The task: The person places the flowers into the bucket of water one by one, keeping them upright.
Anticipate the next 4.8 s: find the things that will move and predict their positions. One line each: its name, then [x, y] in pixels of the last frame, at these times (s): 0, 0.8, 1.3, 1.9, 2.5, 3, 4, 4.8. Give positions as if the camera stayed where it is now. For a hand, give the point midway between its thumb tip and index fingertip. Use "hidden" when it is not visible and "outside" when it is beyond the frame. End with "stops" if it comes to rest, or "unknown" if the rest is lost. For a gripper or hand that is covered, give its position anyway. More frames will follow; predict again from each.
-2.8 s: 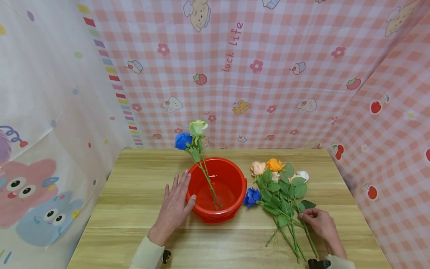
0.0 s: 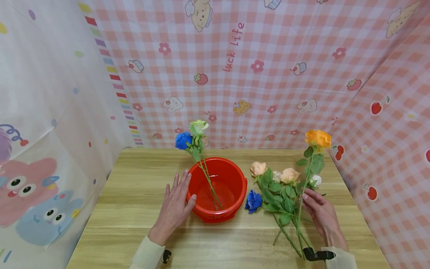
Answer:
orange rose: [310, 165] [307, 151] [303, 144] [293, 135] [281, 130] [266, 130] [237, 143] [214, 148]
right hand: [298, 189] [293, 180] [285, 173] [275, 167] [262, 162] [250, 160] [228, 167] [217, 171]

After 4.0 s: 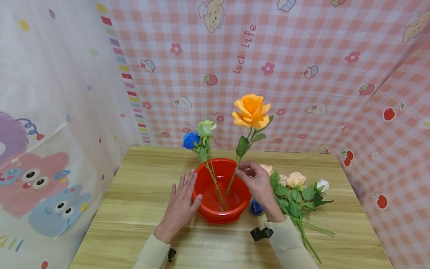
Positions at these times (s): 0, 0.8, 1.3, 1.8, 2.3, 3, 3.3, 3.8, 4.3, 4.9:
orange rose: [245, 144] [221, 149] [215, 150] [210, 152] [209, 154] stops
right hand: [234, 168] [223, 172] [218, 174] [215, 177] [215, 179] [216, 176] [221, 173] [245, 176] [268, 181] [296, 186]

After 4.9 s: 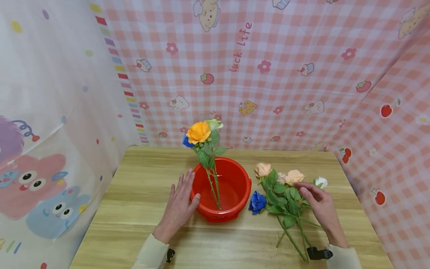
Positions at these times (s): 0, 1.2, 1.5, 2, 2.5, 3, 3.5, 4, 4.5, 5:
blue rose: [276, 209] [276, 209] [276, 209] [276, 209] [277, 210] [279, 212] [278, 209] [278, 205] [274, 197] [266, 191]
right hand: [294, 184] [304, 205] [301, 210] [297, 215] [299, 217] [298, 220] [297, 218] [298, 214] [294, 207] [288, 200]

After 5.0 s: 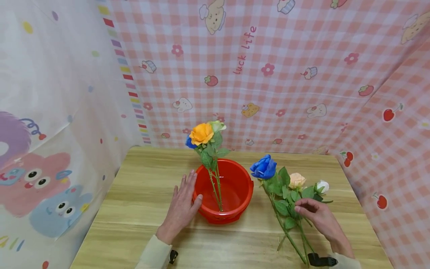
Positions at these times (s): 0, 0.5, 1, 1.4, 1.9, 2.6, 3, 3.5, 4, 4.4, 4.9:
blue rose: [279, 188] [280, 177] [277, 171] [277, 163] [272, 157] [265, 147] [254, 147] [242, 146] [234, 149] [231, 149] [225, 148]
right hand: [290, 203] [284, 196] [278, 191] [272, 187] [267, 181] [255, 172] [245, 171] [237, 171] [229, 173] [225, 174] [222, 173]

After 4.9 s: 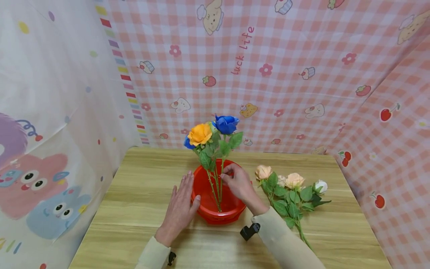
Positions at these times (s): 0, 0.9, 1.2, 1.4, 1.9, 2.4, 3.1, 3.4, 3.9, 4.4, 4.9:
blue rose: [224, 149] [219, 151] [219, 153] [221, 162] stops
right hand: [221, 173] [218, 176] [218, 178] [217, 177] [225, 174] [245, 175] [285, 184] [292, 189] [302, 200] [301, 208] [298, 213]

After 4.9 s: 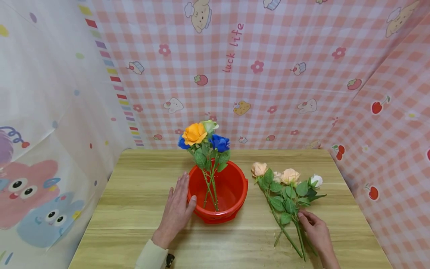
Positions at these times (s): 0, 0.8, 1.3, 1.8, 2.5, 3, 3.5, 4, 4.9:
large peach rose: [291, 197] [291, 197] [291, 197] [294, 193] [298, 183] [295, 176] [289, 168] [283, 161] [265, 153]
right hand: [294, 209] [291, 212] [291, 212] [295, 208] [297, 200] [295, 193] [292, 188] [286, 182] [272, 173]

